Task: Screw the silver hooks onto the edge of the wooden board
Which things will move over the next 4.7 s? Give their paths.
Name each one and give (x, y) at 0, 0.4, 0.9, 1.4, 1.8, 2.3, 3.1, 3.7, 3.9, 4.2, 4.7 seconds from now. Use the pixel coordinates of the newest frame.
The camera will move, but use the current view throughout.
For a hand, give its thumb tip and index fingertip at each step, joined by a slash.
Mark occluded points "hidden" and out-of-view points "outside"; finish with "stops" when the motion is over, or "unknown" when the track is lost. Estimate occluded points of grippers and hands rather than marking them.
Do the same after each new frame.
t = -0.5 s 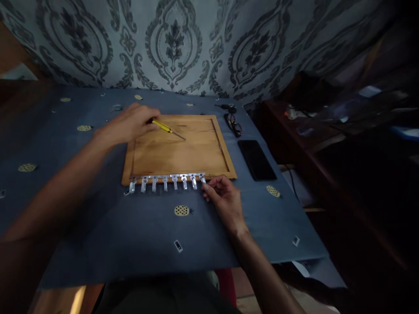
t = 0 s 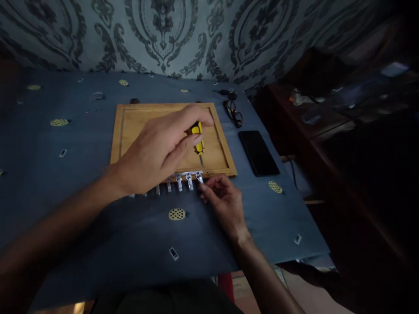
yellow and black screwdriver: (199, 145) (202, 153) (206, 157) (210, 153) (212, 150) (216, 146) (231, 151) (226, 148) (226, 147) (222, 146) (220, 148)
left hand: (200, 136)/(210, 133) (205, 140)/(219, 135) (208, 148)/(224, 143) (222, 157)/(231, 149) (223, 154)/(250, 146) (221, 147)/(234, 139) (226, 154)/(237, 151) (226, 154)/(234, 149) (231, 151)/(242, 145) (233, 151)/(242, 139) (231, 152)/(241, 138)

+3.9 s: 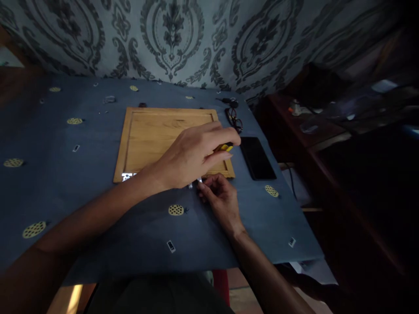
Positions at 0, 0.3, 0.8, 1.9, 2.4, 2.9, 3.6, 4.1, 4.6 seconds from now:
left hand: (227, 151)/(237, 146) (229, 151)/(238, 142) (228, 153)/(237, 141) (221, 147)/(233, 139) (219, 150)/(229, 145) (222, 152)/(238, 149) (221, 150)/(227, 149) (223, 157)/(235, 157) (225, 156)/(234, 155)

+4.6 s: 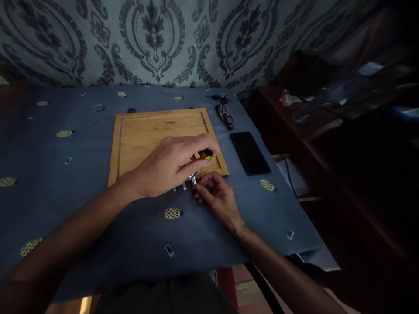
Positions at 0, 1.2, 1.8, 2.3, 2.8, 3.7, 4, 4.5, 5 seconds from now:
yellow and black screwdriver: (206, 157) (214, 162) (207, 161) (208, 160) (208, 160) (201, 159) (202, 161) (207, 165) (219, 161)
left hand: (208, 159)/(217, 156) (215, 161)/(226, 156) (198, 213)/(200, 206) (200, 208)/(201, 200) stops
right hand: (193, 184)/(201, 186) (199, 171)/(208, 155) (200, 164)/(206, 155) (200, 162)/(206, 154) (204, 161)/(207, 145) (192, 159)/(202, 161) (194, 161)/(199, 155) (192, 168)/(200, 165) (212, 157)/(214, 159)

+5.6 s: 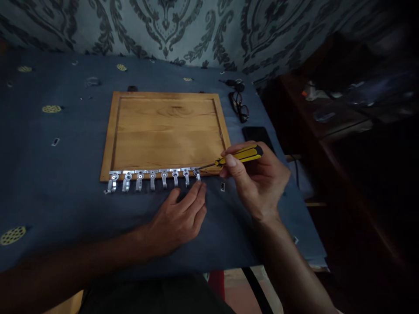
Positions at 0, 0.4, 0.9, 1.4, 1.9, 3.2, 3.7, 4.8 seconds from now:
yellow and black screwdriver: (233, 158) (227, 160) (228, 159) (220, 159) (223, 158) (248, 165) (240, 164) (210, 154)
right hand: (222, 154)/(226, 157) (208, 159)/(220, 162) (211, 163)/(217, 161) (203, 158)/(212, 163) (203, 157)/(219, 165) (242, 159)/(237, 160) (234, 160)/(230, 158) (220, 111)/(228, 159)

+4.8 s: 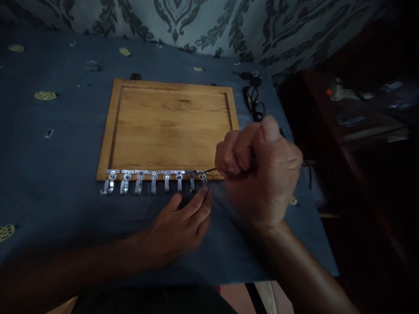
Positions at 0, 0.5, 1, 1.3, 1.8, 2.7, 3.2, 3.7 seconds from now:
yellow and black screwdriver: (229, 166) (228, 166) (226, 168) (225, 169) (245, 170) (234, 171) (224, 166) (223, 166)
right hand: (255, 109)/(251, 172) (235, 135)/(255, 178) (256, 109)/(246, 169) (254, 110)/(250, 171) unknown

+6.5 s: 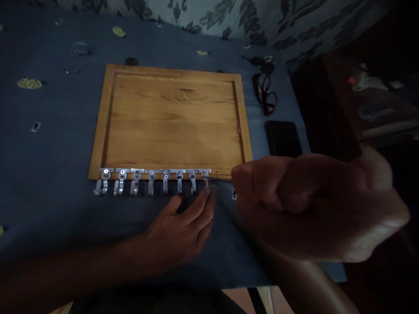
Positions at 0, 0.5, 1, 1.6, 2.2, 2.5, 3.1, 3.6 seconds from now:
yellow and black screwdriver: hidden (277, 178) (247, 186) (236, 187) (231, 193) (238, 192) hidden hidden

